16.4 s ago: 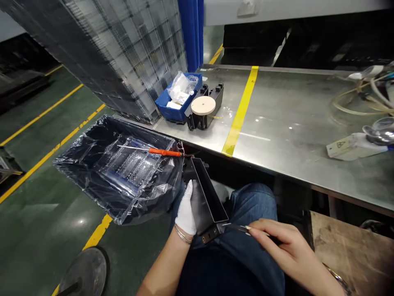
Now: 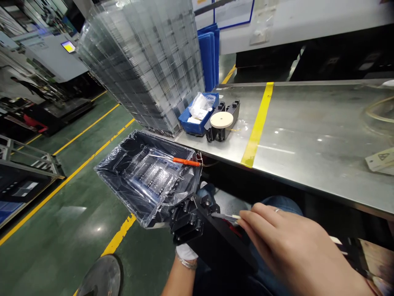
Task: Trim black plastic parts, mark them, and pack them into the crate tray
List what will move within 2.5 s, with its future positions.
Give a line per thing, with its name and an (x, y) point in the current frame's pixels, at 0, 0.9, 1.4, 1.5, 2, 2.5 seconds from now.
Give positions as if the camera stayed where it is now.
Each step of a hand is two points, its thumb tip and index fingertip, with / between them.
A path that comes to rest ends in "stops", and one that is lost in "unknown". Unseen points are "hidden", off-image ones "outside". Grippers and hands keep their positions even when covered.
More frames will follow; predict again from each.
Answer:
small metal trimming knife: (234, 218) (231, 214) (237, 202) (242, 199) (255, 232) (248, 235)
right hand: (249, 219)/(244, 225) (249, 222)/(240, 217) (246, 205)/(242, 205) (248, 205)/(243, 204) (270, 242)/(259, 233) (251, 242)/(246, 242)

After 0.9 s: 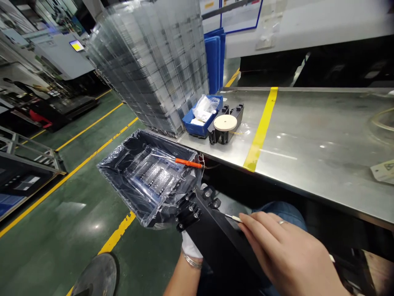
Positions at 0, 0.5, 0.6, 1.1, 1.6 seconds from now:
small metal trimming knife: (234, 218) (240, 206) (244, 203) (257, 237) (250, 240)
right hand: (252, 226)/(243, 221) (249, 209)/(244, 209) (250, 209)/(246, 208) (272, 248)/(261, 238) (252, 247)/(247, 247)

